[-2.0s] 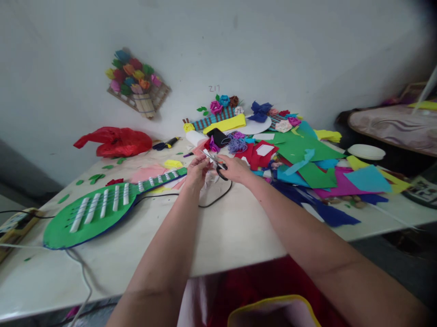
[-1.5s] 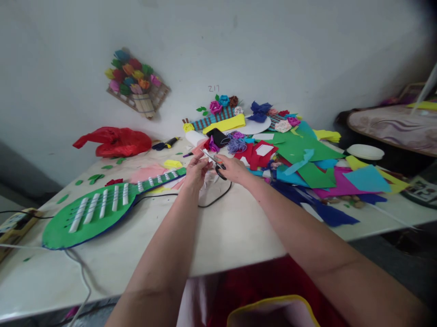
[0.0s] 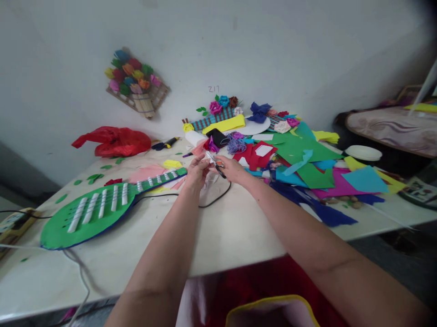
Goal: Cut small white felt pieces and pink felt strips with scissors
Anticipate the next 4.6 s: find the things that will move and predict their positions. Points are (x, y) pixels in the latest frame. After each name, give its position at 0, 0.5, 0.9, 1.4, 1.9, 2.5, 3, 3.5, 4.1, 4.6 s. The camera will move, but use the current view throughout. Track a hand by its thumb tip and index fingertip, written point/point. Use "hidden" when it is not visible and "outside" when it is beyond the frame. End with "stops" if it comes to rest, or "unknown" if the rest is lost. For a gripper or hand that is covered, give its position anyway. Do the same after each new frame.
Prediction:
black-handled scissors: (216, 164) (217, 164) (217, 163) (217, 163) (224, 156) (233, 146) (229, 152) (228, 154) (223, 154) (222, 154)
small white felt piece: (208, 156) (210, 157) (211, 156) (211, 157) (217, 159) (220, 161) (217, 162) (214, 161) stops
left hand: (210, 160)/(203, 156) (213, 163)/(207, 157) (212, 162)/(205, 157) (210, 162)/(205, 156) (216, 164)/(216, 158) (220, 163)/(219, 162) (213, 158)/(213, 165) (211, 157)/(208, 162) stops

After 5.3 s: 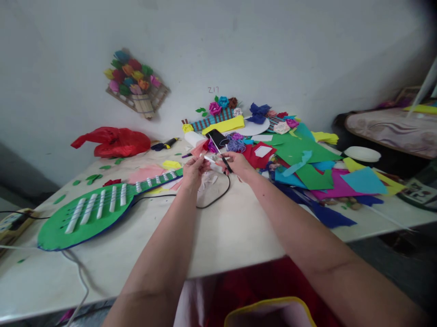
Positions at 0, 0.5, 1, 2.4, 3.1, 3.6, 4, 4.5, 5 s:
black-handled scissors: (221, 155) (217, 166) (216, 166) (218, 168) (218, 167) stops
small white felt piece: (210, 160) (202, 157) stops
left hand: (205, 154)/(203, 160) (198, 154)/(198, 158) (196, 154)/(194, 157) (198, 156)/(198, 158) (198, 156)/(197, 159) (197, 155)/(197, 158) stops
right hand: (218, 163)/(218, 159) (215, 173)/(216, 171) (216, 176)/(217, 172) (216, 176)/(220, 175) (215, 174)/(220, 175) (214, 173)/(218, 176) (214, 176)/(216, 176) stops

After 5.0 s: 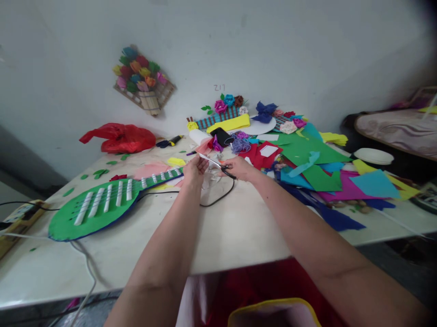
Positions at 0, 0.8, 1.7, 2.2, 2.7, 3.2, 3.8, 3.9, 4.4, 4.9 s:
black-handled scissors: (219, 165) (217, 164) (218, 164) (229, 153) (230, 149) (233, 149) (232, 147) (231, 147) (232, 148) (225, 163)
small white felt piece: (204, 156) (204, 157) (207, 158) (212, 158) (216, 155) (218, 159) (219, 158) (219, 158) (217, 156) (206, 154)
left hand: (199, 155)/(201, 155) (200, 156)/(202, 155) (202, 156)/(203, 156) (209, 153)/(208, 156) (213, 152)/(211, 155) (213, 154)/(213, 153) (214, 154)/(214, 156) (214, 155)/(214, 156) (214, 156)/(212, 156) (203, 153)/(202, 153)
right hand: (218, 176)/(219, 172) (219, 173)/(220, 166) (218, 172)/(220, 167) (222, 160)/(224, 157) (221, 159)/(225, 153) (223, 157)/(227, 153) (224, 158)/(228, 152) (224, 157)/(228, 152) (223, 157)/(228, 153) (221, 163)/(224, 168)

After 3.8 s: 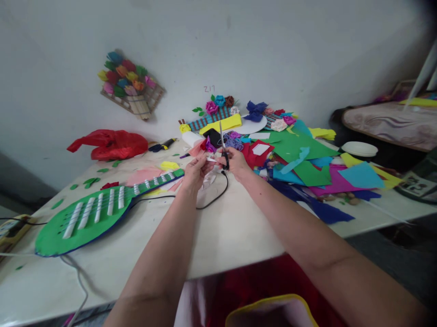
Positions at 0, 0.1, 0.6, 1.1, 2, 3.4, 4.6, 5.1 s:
black-handled scissors: (223, 148) (223, 148) (223, 149) (218, 164) (214, 167) stops
small white felt piece: (212, 160) (211, 160) (210, 157) (199, 156) stops
left hand: (206, 156)/(207, 158) (206, 157)/(207, 158) (207, 158)/(205, 158) (196, 156)/(194, 155) stops
right hand: (216, 159)/(220, 153) (216, 159)/(220, 153) (215, 158)/(220, 154) (213, 165)/(217, 170) (210, 173)/(217, 177) (209, 172)/(215, 176) (209, 174)/(216, 178) (209, 174)/(213, 176)

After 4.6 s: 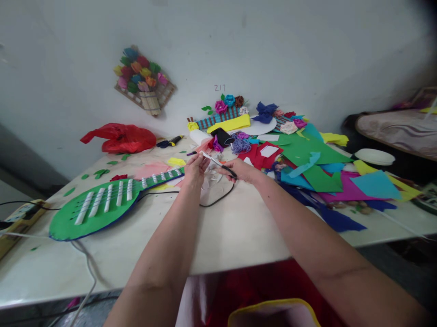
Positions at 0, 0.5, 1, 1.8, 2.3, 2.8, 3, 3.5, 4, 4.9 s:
black-handled scissors: (221, 165) (221, 166) (219, 166) (220, 164) (227, 155) (245, 153) (246, 153) (233, 149) stops
small white felt piece: (206, 155) (205, 155) (203, 156) (204, 156) (205, 158) (209, 159) (210, 159) (219, 161) (221, 161) (213, 154)
left hand: (203, 154)/(202, 153) (201, 155)/(201, 153) (201, 154)/(200, 154) (200, 155)/(199, 155) (202, 155)/(202, 154) (208, 153)/(204, 153) (210, 154)/(206, 151) (219, 158)/(216, 152) (221, 158)/(221, 155) (213, 155)/(211, 158)
right hand: (216, 173)/(223, 177) (216, 172)/(219, 175) (215, 177)/(220, 176) (218, 174)/(221, 169) (226, 164)/(231, 159) (241, 160)/(249, 160) (244, 160)/(250, 160) (227, 156)/(229, 151) (226, 158)/(226, 151) (227, 156)/(230, 150)

